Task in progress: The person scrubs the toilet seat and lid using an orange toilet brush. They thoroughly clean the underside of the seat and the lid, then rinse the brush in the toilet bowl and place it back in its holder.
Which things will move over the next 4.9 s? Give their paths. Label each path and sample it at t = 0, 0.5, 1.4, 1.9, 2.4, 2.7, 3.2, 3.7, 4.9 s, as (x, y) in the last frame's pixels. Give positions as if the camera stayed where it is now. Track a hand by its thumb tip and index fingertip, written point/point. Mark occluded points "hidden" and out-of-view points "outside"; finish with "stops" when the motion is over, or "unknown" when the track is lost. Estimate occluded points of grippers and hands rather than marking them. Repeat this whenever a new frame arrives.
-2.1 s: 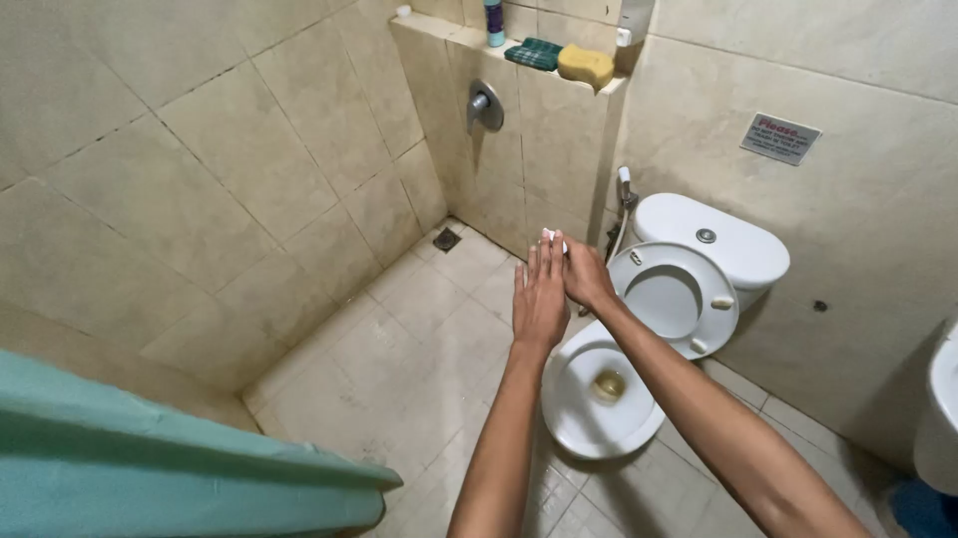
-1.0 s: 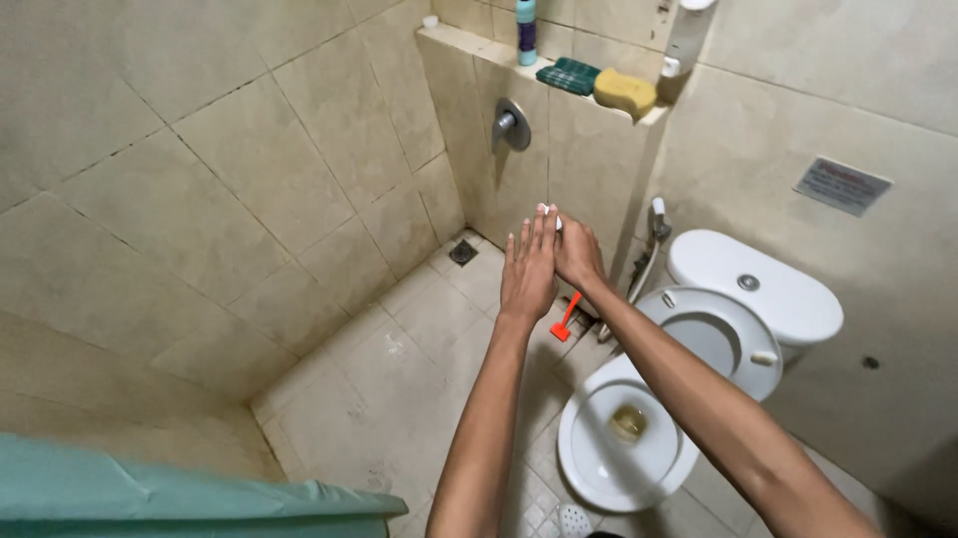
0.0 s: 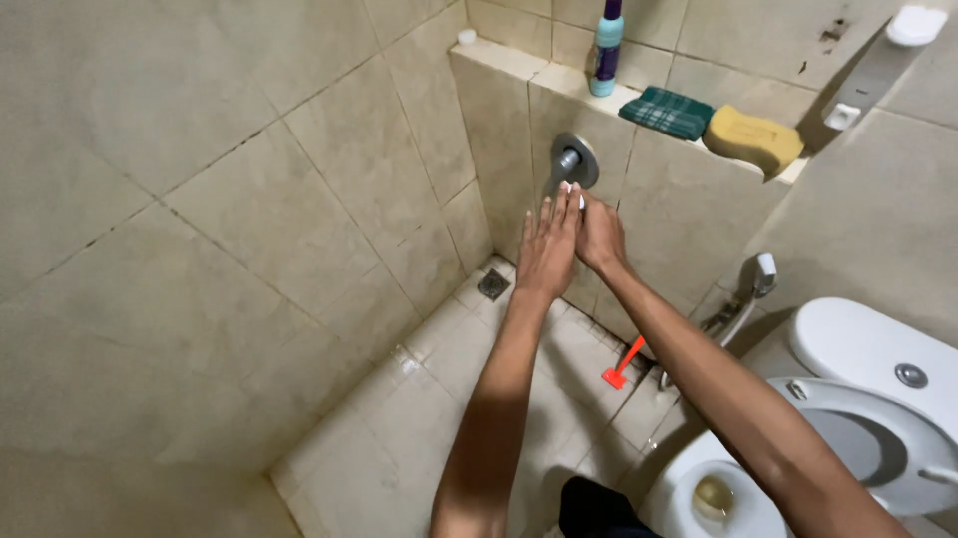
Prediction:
clear spray bottle with white nozzle: (578, 203) (579, 108) (554, 23) (559, 45) (539, 52) (530, 73) stops
left hand: (559, 245)/(575, 186) (557, 137)/(565, 73) (518, 33)/outside (512, 35)/outside (504, 46)/(500, 4) (504, 62)/(502, 32) (536, 132)/(540, 115) (595, 205)/(598, 182) (589, 266)/(603, 244)
right hand: (569, 200)/(569, 189) (561, 93)/(568, 81) outside (528, 7)/outside (504, 17)/outside (491, 29)/(513, 5) (524, 107)/(544, 86) (604, 186)/(638, 165) (607, 251)/(646, 243)

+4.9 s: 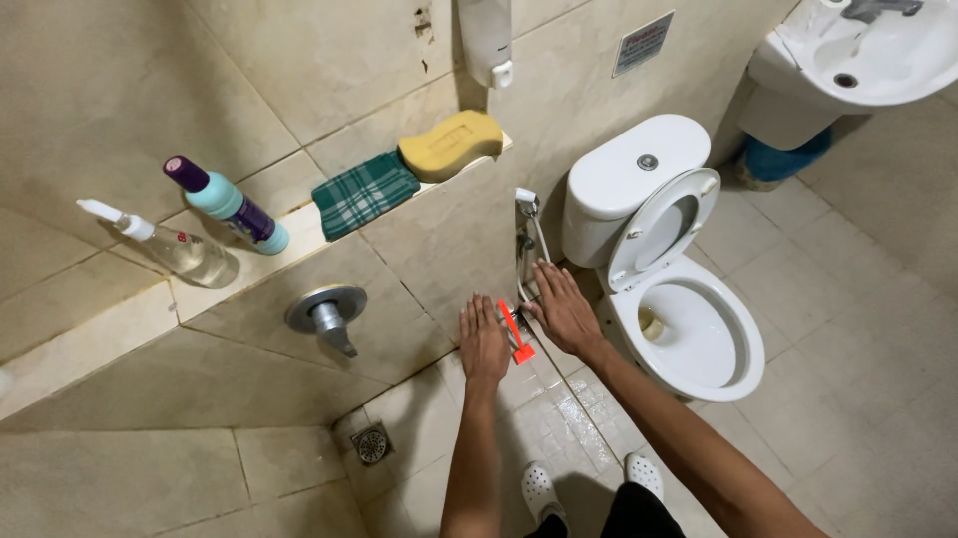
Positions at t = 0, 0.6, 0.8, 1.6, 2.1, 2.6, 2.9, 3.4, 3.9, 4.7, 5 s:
orange toilet brush: (515, 332) (515, 332) (515, 332) (515, 332) (526, 330) (525, 362) (551, 358) (578, 363) (580, 364) (642, 374) (662, 358)
left hand: (504, 323)/(484, 296) (532, 328)/(508, 305) (535, 331)/(510, 310) (536, 351)/(522, 336) (530, 351)/(521, 335) (538, 355)/(529, 339) (559, 348)/(555, 331) (584, 354)/(587, 339) (591, 356)/(589, 341) (636, 363)/(642, 351) (651, 355)/(657, 340)
right hand: (526, 303)/(537, 263) (556, 312)/(560, 275) (558, 317)/(560, 281) (531, 342)/(530, 324) (528, 338)/(522, 327) (539, 352)/(540, 352) (566, 349)/(566, 346) (593, 359)/(598, 356) (592, 363)/(601, 358) (651, 381)/(651, 368) (661, 368)/(663, 353)

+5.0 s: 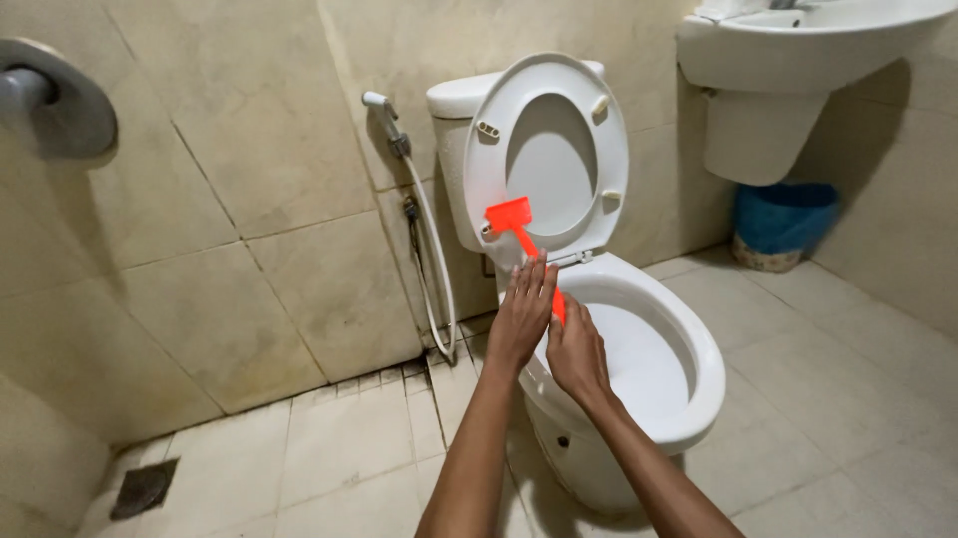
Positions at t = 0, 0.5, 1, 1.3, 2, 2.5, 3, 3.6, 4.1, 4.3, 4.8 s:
orange toilet brush: (533, 254) (521, 231) (518, 215) (513, 234) (511, 222) (513, 205) (512, 250) (513, 189) (508, 249) (509, 211) (506, 232)
left hand: (549, 308)/(549, 263) (530, 280)/(534, 242) (532, 281)/(531, 234) (527, 292)/(522, 249) (525, 278)/(525, 240) (529, 255)/(525, 216) (524, 298)/(522, 260) (522, 236)/(522, 197) (521, 307)/(518, 262) (515, 261)/(519, 218) (522, 266)/(518, 235)
right hand: (556, 316)/(564, 292) (541, 290)/(545, 266) (522, 279)/(539, 255) (526, 302)/(539, 272) (533, 288)/(540, 252) (533, 269)/(542, 235) (528, 312)/(538, 276) (527, 250)/(535, 210) (521, 308)/(530, 273) (526, 275)/(534, 236) (528, 301)/(533, 259)

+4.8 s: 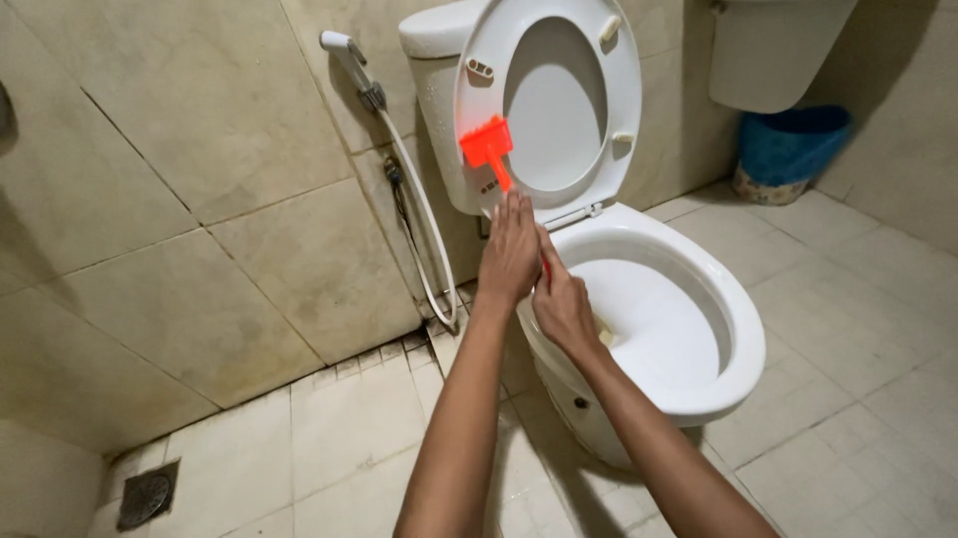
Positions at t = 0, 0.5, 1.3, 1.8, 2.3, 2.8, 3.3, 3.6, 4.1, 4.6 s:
orange toilet brush: (509, 191) (509, 173) (512, 222) (512, 177) (512, 172) (508, 195) (517, 128) (523, 144) (549, 163) (565, 93)
left hand: (530, 229)/(522, 194) (528, 214)/(519, 175) (534, 268)/(525, 226) (531, 218)/(523, 180) (534, 215)/(524, 176) (529, 245)/(521, 205) (540, 181)/(531, 136) (556, 192)/(538, 152) (590, 211)/(565, 168) (612, 123)/(574, 95)
right hand: (543, 270)/(545, 220) (544, 253)/(544, 201) (548, 298)/(546, 251) (551, 251)/(550, 205) (543, 254)/(547, 209) (544, 279)/(544, 231) (559, 215)/(558, 164) (573, 226)/(566, 178) (618, 223)/(603, 185) (648, 142)/(626, 104)

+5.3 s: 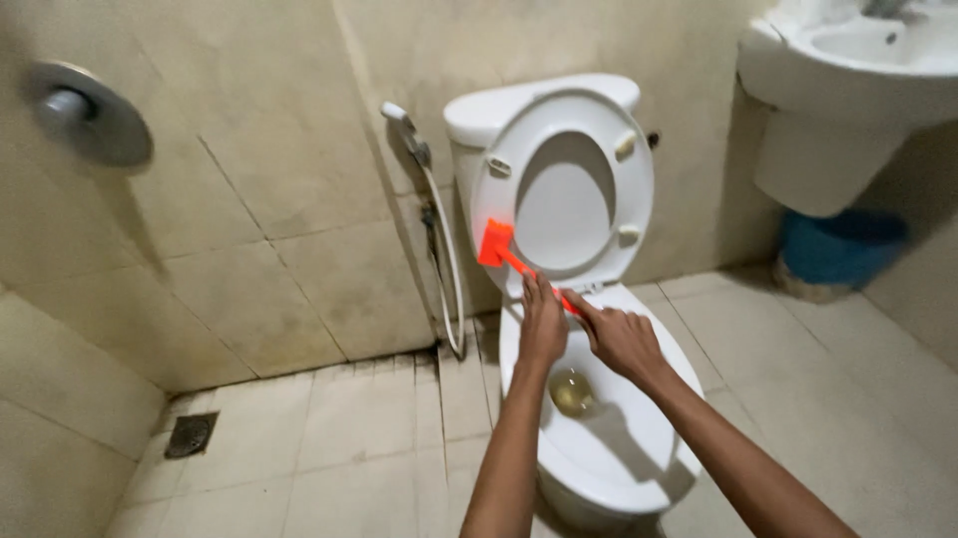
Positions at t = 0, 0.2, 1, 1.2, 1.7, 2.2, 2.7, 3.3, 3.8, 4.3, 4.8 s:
orange toilet brush: (527, 272) (526, 273) (532, 220) (542, 269) (540, 213) (541, 247) (540, 263) (537, 235) (529, 263) (522, 231) (526, 252)
left hand: (557, 296)/(537, 271) (560, 294)/(539, 273) (568, 246)/(544, 218) (576, 292)/(551, 265) (574, 232)/(548, 209) (575, 264)/(550, 243) (580, 278)/(550, 257) (577, 256)/(550, 229) (566, 281)/(539, 257) (560, 250)/(529, 225) (566, 269)/(535, 248)
right hand: (580, 319)/(566, 289) (582, 318)/(566, 287) (592, 266)/(577, 236) (599, 309)/(587, 282) (611, 245)/(590, 219) (611, 267)/(592, 247) (607, 286)/(595, 268) (602, 270)/(593, 250) (586, 286)/(580, 272) (575, 265)/(570, 247) (579, 285)/(578, 269)

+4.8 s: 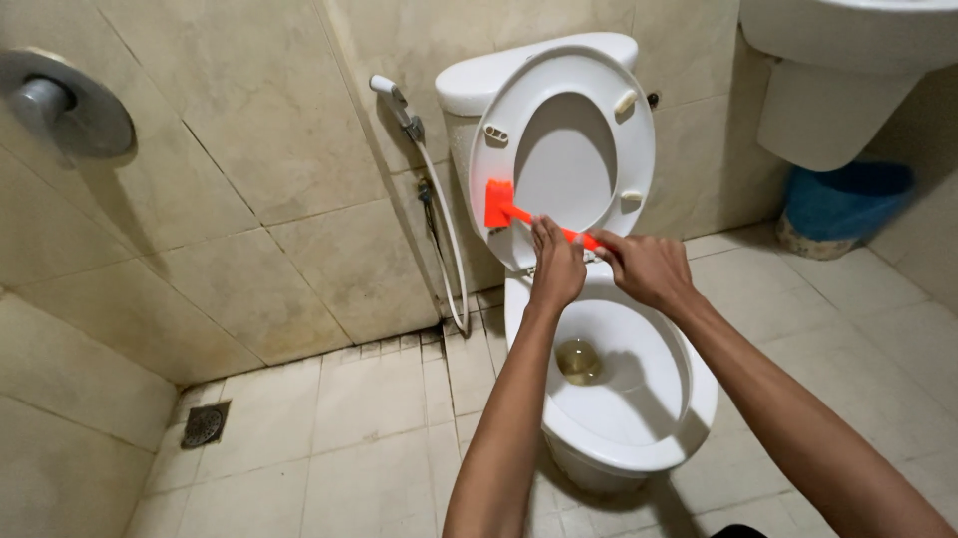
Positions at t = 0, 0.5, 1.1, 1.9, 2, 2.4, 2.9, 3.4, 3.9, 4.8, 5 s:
orange toilet brush: (536, 223) (549, 145) (591, 107) (620, 110) (624, 111) (594, 132) (648, 113) (612, 152) (652, 117) (663, 113) (634, 119)
left hand: (578, 239)/(544, 219) (597, 169)/(560, 138) (625, 146)/(605, 109) (654, 141)/(633, 106) (655, 142)/(636, 108) (633, 164)/(595, 136) (683, 142)/(657, 109) (652, 181)/(616, 153) (684, 135)/(640, 108) (682, 157)/(664, 111) (661, 155)/(633, 119)
right hand: (595, 254)/(592, 238) (611, 193)/(609, 176) (623, 179)/(624, 150) (647, 171)/(653, 145) (652, 171)/(657, 143) (640, 185)/(637, 162) (681, 167)/(684, 149) (666, 211)/(660, 183) (705, 175)/(710, 154) (674, 183)/(690, 148) (656, 192)/(664, 164)

